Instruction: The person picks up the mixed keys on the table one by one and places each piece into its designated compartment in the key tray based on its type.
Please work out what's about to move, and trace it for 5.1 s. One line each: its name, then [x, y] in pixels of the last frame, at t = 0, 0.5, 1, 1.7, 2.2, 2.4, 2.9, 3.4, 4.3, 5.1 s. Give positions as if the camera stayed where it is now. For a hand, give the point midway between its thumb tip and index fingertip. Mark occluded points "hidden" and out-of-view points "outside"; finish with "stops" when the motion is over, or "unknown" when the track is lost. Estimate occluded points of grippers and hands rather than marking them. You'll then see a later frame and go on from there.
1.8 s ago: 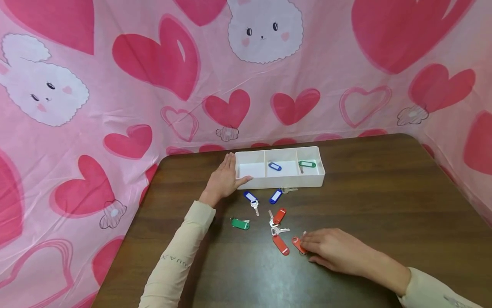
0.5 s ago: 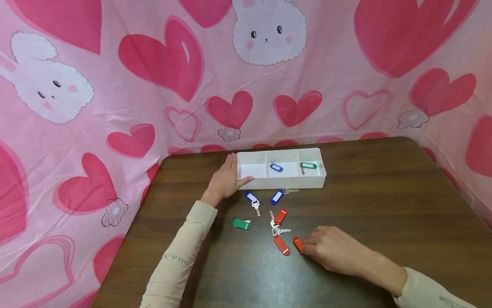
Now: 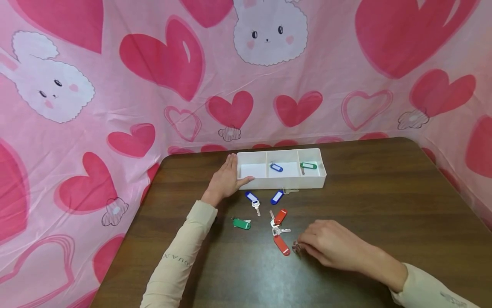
key with red tag: [296, 246] [292, 234] [291, 213] [288, 189] [287, 178] [285, 173] [277, 164] [267, 158] [256, 154] [250, 155]
right hand: [302, 252] [297, 236] [294, 215] [290, 191] [288, 175] [285, 171] [276, 160] [266, 155] [254, 149] [249, 149]

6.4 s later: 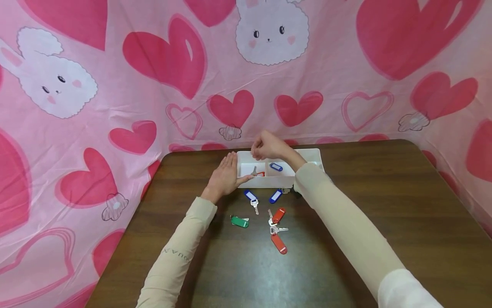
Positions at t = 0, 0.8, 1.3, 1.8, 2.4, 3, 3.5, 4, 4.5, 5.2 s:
right hand: [252, 154] [256, 166] [260, 179] [267, 194] [270, 212] [274, 227] [279, 238] [276, 243] stops

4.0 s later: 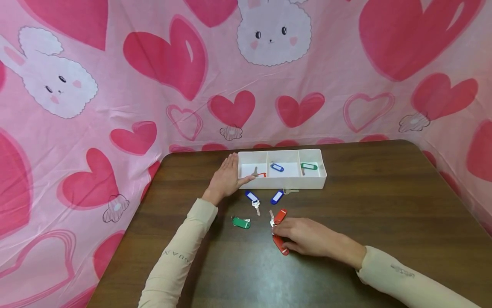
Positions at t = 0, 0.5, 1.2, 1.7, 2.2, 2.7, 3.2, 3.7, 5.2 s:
key with red tag: [280, 243] [280, 243] [281, 245] [280, 246] [280, 247] [277, 241] [276, 228] [274, 210] [267, 171]
right hand: [278, 243] [278, 242] [280, 243] [280, 244] [282, 243] [279, 239] [278, 226] [276, 209] [269, 166]

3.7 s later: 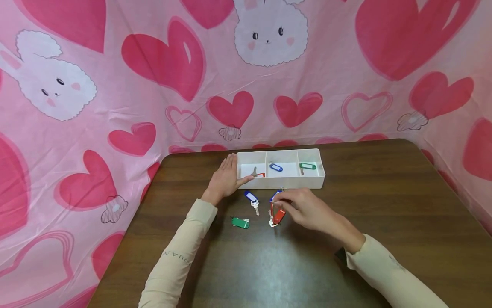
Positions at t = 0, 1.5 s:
key with red tag: [272, 210] [265, 171]
right hand: [274, 208] [267, 166]

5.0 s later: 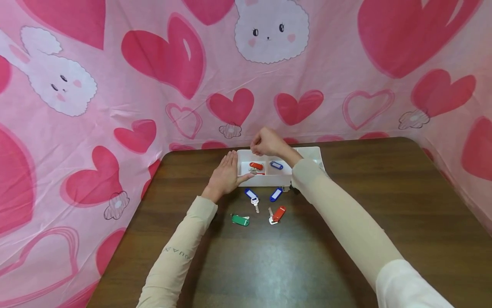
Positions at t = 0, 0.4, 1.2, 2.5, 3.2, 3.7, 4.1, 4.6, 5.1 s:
right hand: [251, 150] [253, 154] [257, 164] [275, 190] [277, 204] [279, 210] [279, 218] [278, 223] [278, 224]

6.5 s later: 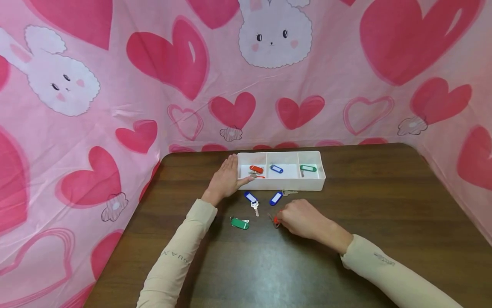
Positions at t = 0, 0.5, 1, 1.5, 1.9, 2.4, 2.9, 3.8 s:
key with red tag: [276, 222] [278, 212] [280, 204] [280, 195] [278, 188] [275, 177] [267, 164] [258, 151]
right hand: [281, 225] [281, 217] [282, 209] [281, 198] [277, 190] [275, 177] [268, 163] [257, 151]

